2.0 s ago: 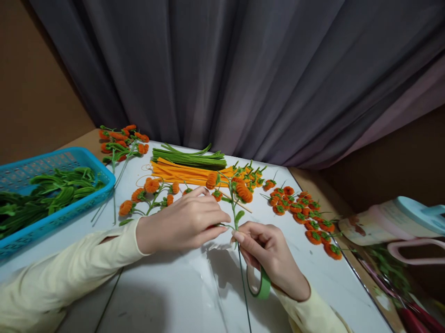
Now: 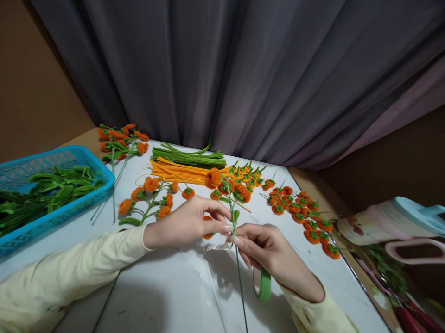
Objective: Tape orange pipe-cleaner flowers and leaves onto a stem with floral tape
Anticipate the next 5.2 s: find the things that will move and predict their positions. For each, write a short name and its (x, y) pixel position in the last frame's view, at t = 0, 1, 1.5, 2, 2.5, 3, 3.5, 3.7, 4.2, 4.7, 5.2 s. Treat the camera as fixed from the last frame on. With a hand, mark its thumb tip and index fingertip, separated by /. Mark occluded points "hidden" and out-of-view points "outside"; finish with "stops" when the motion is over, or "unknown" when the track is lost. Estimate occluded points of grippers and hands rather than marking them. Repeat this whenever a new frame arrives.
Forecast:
wire stem with orange pipe-cleaner flowers and leaves: (233, 215) (230, 216) (230, 216) (231, 216) (231, 217) (231, 219) (235, 223) (239, 231) (241, 239) (235, 224) (235, 222)
green floral tape roll: (262, 283) (260, 289) (257, 295) (261, 295) (262, 285) (259, 282) (252, 275) (249, 282) (252, 304) (258, 296) (257, 298)
single orange pipe-cleaner flower: (208, 228) (206, 236) (207, 242) (207, 242) (205, 241) (203, 244) (206, 239) (212, 238) (212, 236) (212, 233) (222, 229)
left hand: (232, 227)/(231, 228) (235, 224)/(229, 231) (235, 227)/(227, 236) (238, 230)/(228, 240) (232, 234)/(227, 240) (232, 236)/(228, 242) (237, 243)/(232, 252) (237, 250)/(237, 254) (241, 257)/(238, 270) (240, 251)/(238, 249) (242, 237)/(234, 236)
right hand: (231, 237)/(233, 252) (230, 238)/(239, 262) (237, 247)/(237, 261) (239, 248)/(238, 259) (235, 243)/(239, 257) (233, 241)/(238, 254) (234, 249)/(230, 263) (235, 259)/(234, 272) (233, 276)/(236, 292) (237, 252)/(234, 273) (234, 249)/(235, 271)

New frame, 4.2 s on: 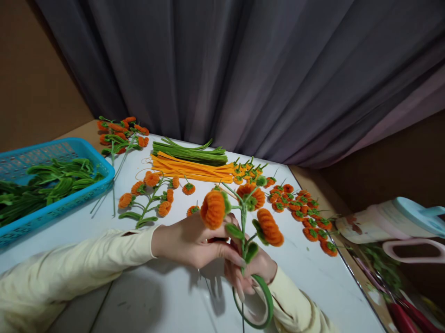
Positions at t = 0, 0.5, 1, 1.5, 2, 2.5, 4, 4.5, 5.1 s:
wire stem with orange pipe-cleaner flowers and leaves: (243, 236) (238, 221) (238, 218) (233, 216) (247, 213) (239, 212) (218, 221) stops
green floral tape roll: (253, 300) (261, 292) (259, 294) (254, 283) (272, 279) (264, 280) (239, 265) (242, 268) (244, 268)
single orange pipe-cleaner flower: (214, 232) (215, 229) (225, 225) (250, 219) (223, 228) (213, 237) (200, 231) (200, 235) (201, 234)
left hand: (245, 254)/(241, 266) (243, 248)/(241, 246) (246, 234)/(237, 232) (230, 218)/(240, 213) (235, 233)/(241, 224) (245, 221)/(239, 225) (225, 220)/(216, 226) (220, 227)/(218, 227) (219, 226)/(219, 222)
right hand: (235, 272)/(237, 287) (241, 249)/(236, 269) (237, 246)/(237, 267) (235, 234)/(245, 265) (251, 235)/(249, 253) (242, 236)/(237, 252) (217, 232)/(228, 250) (220, 235)/(229, 253) (224, 238)/(234, 253)

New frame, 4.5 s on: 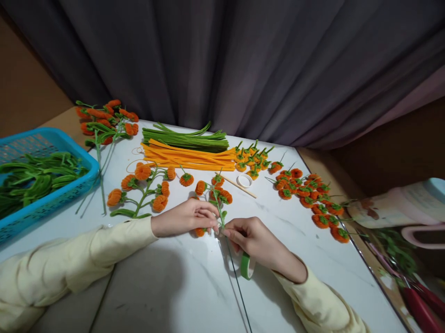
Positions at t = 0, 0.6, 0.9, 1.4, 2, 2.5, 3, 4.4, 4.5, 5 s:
green floral tape roll: (248, 265) (250, 265) (252, 267) (253, 266) (253, 269) (259, 288) (258, 275) (249, 268) (249, 268) (246, 271)
single orange pipe-cleaner flower: (200, 230) (201, 230) (202, 231) (202, 233) (202, 236) (203, 241) (203, 245) (201, 244) (201, 245) (204, 232)
left hand: (221, 222)/(220, 221) (221, 220)/(221, 215) (223, 220)/(221, 215) (223, 218)/(219, 218) (223, 224)/(220, 226) (229, 228)/(220, 234) (222, 231)/(218, 237) (229, 237)/(221, 240) (230, 238)/(221, 240) (230, 234)/(223, 235)
right hand: (222, 229)/(233, 248) (227, 232)/(238, 248) (233, 234)/(240, 249) (229, 232)/(240, 248) (232, 236)/(240, 250) (236, 247)/(238, 256) (243, 247)/(239, 251) (224, 240)/(230, 250) (224, 241)/(227, 249) (226, 241)/(225, 253)

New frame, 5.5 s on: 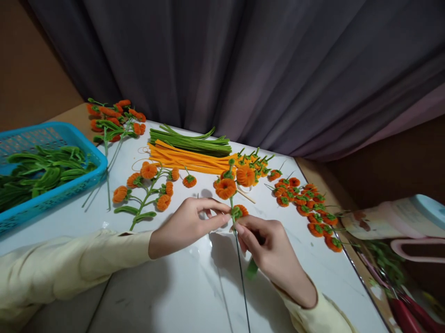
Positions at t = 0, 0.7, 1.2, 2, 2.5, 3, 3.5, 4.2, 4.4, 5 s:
wire stem with orange pipe-cleaner flowers and leaves: (232, 208) (226, 206) (223, 209) (222, 210) (222, 208) (224, 207) (225, 204) (225, 204) (226, 205) (221, 210)
green floral tape roll: (252, 267) (242, 272) (237, 278) (243, 282) (242, 276) (233, 275) (244, 275) (248, 278) (248, 275) (255, 276)
single orange pipe-cleaner flower: (240, 214) (252, 213) (249, 216) (250, 215) (248, 215) (250, 222) (252, 215) (252, 215) (255, 215) (247, 213)
left hand: (232, 218)/(232, 215) (230, 215)/(225, 205) (234, 211)/(228, 215) (230, 205)/(227, 208) (229, 200)/(230, 209) (234, 216)/(225, 209) (233, 210)/(230, 212) (235, 212)/(230, 215) (236, 214)/(232, 214) (233, 225)/(226, 228)
right hand: (236, 224)/(243, 246) (228, 221)/(227, 240) (225, 226)/(232, 253) (224, 224)/(225, 246) (224, 223)/(230, 248) (226, 226)/(222, 242) (228, 221)/(223, 231) (226, 222)/(228, 234) (226, 223)/(232, 237) (225, 230)/(239, 251)

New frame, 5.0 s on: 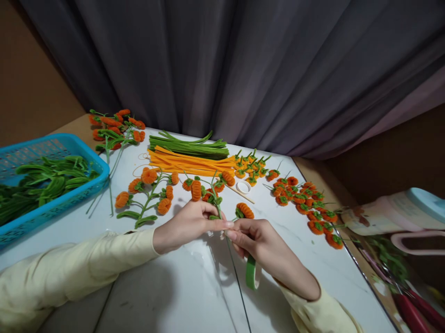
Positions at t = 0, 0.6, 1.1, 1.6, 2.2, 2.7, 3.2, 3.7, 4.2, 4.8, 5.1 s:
wire stem with orange pipe-cleaner flowers and leaves: (219, 211) (225, 225) (227, 208) (227, 206) (218, 208) (212, 211) (212, 213) (213, 213) (214, 211) (214, 214) (214, 215)
green floral tape roll: (252, 272) (251, 280) (248, 274) (247, 258) (243, 260) (235, 259) stops
single orange pipe-cleaner flower: (244, 212) (261, 245) (238, 227) (204, 215) (201, 233) (194, 231) (193, 232) (194, 231) (197, 226) (195, 232) (193, 232)
left hand: (231, 225)/(224, 228) (243, 248)/(232, 246) (235, 225)/(241, 221) (216, 198)/(228, 208) (233, 219)/(220, 223) (220, 224)/(214, 225) (221, 222)/(214, 227) (222, 219)/(213, 225) (220, 212)/(215, 224) (221, 210)/(210, 211) (216, 207)/(200, 223)
right hand: (223, 229)/(237, 249) (229, 261)/(230, 254) (224, 236)/(229, 243) (228, 218)/(228, 232) (222, 226)/(224, 240) (214, 229)/(214, 240) (214, 229)/(214, 241) (214, 228)/(214, 240) (216, 225)/(218, 236) (216, 229)/(218, 238) (214, 231)/(217, 239)

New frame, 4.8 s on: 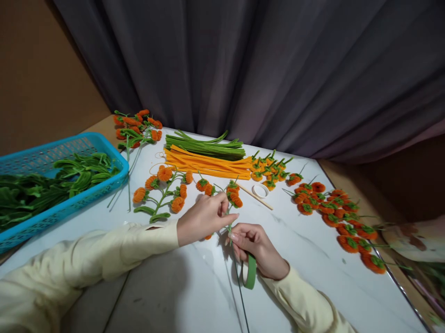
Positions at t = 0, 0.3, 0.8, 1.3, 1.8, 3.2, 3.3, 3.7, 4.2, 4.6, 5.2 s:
left hand: (236, 214)/(225, 215) (230, 211)/(213, 226) (230, 211)/(222, 228) (232, 209)/(228, 202) (232, 200)/(239, 196) (238, 215)/(234, 198) (239, 216)/(235, 199) (244, 227)/(235, 206) (226, 226)/(228, 224) (222, 225)/(232, 227) (229, 224)/(222, 231)

